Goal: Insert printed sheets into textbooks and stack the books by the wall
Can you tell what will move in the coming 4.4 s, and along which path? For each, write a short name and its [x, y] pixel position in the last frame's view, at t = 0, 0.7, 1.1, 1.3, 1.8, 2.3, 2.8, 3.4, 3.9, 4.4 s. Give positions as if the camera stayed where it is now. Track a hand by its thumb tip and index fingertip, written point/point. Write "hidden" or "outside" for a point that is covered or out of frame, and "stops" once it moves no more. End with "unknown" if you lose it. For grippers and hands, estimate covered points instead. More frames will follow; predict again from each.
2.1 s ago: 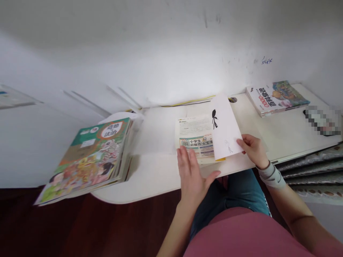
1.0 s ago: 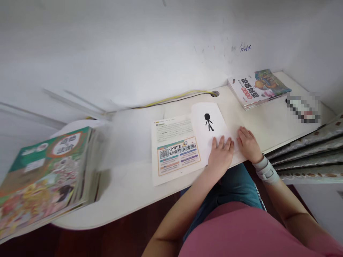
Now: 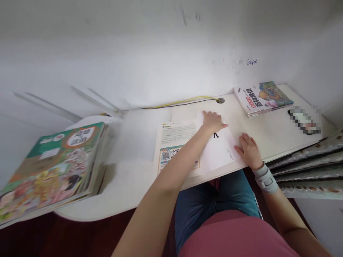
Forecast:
yellow and blue composition workbook: [197, 145] [196, 146] [197, 146] [197, 147] [200, 146] [204, 143] [204, 144] [205, 143] [208, 141] [208, 141]
left hand: [228, 124]/[220, 116] [228, 131]/[221, 119] unknown
right hand: [236, 146]/[239, 137] [236, 146]/[239, 137] [237, 147]/[238, 138] [238, 147]/[237, 137] [240, 144]/[237, 136] [242, 142]/[237, 136] [241, 143]/[236, 134] [241, 142]/[235, 133] [240, 142]/[236, 129] [239, 143]/[234, 130]

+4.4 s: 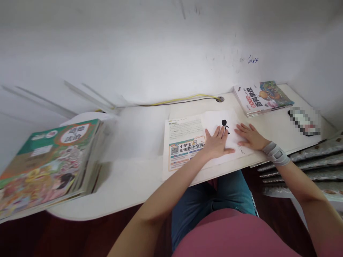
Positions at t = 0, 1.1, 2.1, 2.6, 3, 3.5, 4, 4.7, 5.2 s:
yellow and blue composition workbook: [207, 141] [214, 139] [209, 141] [210, 141] [210, 141] [211, 140] stops
left hand: [235, 149]/[227, 131] [245, 148]/[236, 128] [236, 148]/[229, 128] [239, 146]/[231, 125] [234, 150]/[228, 128] [235, 152]/[230, 131] [230, 147]/[223, 126] [188, 148]/[178, 133] [186, 144]/[175, 133]
right hand: [238, 144]/[233, 130] [239, 143]/[234, 128] [236, 144]/[233, 126] [237, 145]/[233, 127] [238, 137]/[236, 124] [237, 138]/[236, 126] [239, 137]/[237, 124] [225, 152]/[223, 138] [228, 153]/[226, 137]

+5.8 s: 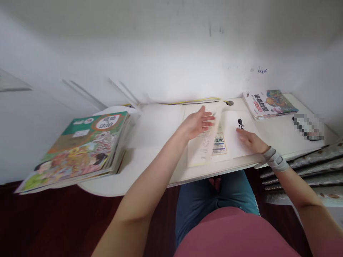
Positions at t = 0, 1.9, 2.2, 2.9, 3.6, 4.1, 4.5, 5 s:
yellow and blue composition workbook: [226, 135] [235, 138] [234, 136] [237, 139] [234, 140] stops
left hand: [205, 106]/[211, 115] [221, 146]/[220, 138] [233, 148]/[228, 135] [208, 146]/[202, 135] [206, 148]/[202, 136] [209, 148]/[205, 135] [208, 150]/[209, 140] [210, 150]/[212, 141]

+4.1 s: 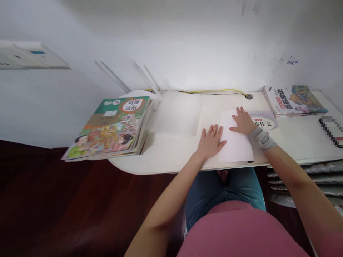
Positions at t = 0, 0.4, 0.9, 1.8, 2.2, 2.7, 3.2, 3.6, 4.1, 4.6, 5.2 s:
yellow and blue composition workbook: [250, 136] [249, 136] [250, 137] [248, 138] [247, 137] [245, 138] [246, 138] [246, 138] [244, 138] [243, 140] [257, 138]
left hand: [225, 141]/[221, 127] [224, 142]/[225, 132] [226, 143]/[228, 134] [221, 142]/[222, 133] [235, 151]/[229, 131] [241, 154]/[233, 132] [242, 157]/[233, 136] [234, 155]/[229, 136] [230, 152]/[224, 135] [199, 142]/[202, 131] [246, 131]/[241, 108]
right hand: [229, 129]/[232, 117] [229, 129]/[232, 119] [230, 131]/[232, 121] [232, 124]/[232, 113] [234, 133]/[236, 116] [234, 135]/[233, 120] [234, 136]/[231, 125] [233, 139]/[232, 123] [230, 144]/[230, 126] [227, 150]/[228, 135] unknown

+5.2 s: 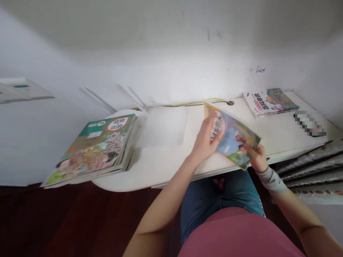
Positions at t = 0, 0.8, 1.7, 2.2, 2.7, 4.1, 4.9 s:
yellow and blue composition workbook: [232, 137] [228, 138] [227, 138] [228, 138] [226, 137] [223, 138] [222, 137]
left hand: [220, 133]/[214, 113] [222, 144]/[211, 134] [204, 120]/[202, 124] [204, 121]/[201, 121] [219, 123]/[215, 117] [199, 121]/[194, 117] [202, 120]/[199, 123]

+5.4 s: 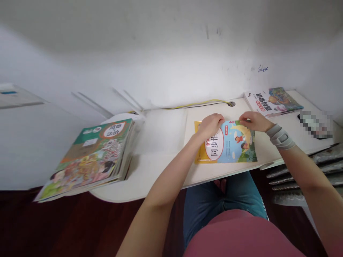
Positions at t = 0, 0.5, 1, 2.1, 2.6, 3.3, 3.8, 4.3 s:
yellow and blue composition workbook: [226, 141] [228, 143] [230, 144] [229, 144] [229, 144] [265, 134] [279, 100] [281, 95]
left hand: [224, 119]/[224, 123] [217, 122]/[214, 126] [212, 124]/[208, 124] [214, 131]/[211, 125] [214, 132]/[212, 126] [226, 138]/[222, 126] [258, 113]/[257, 110] [257, 113]/[255, 108]
right hand: [239, 122]/[238, 122] [233, 122]/[236, 125] [243, 123]/[248, 125] [243, 134]/[244, 124] [255, 143]/[256, 145] [294, 143]/[294, 142] [295, 98]/[292, 100] unknown

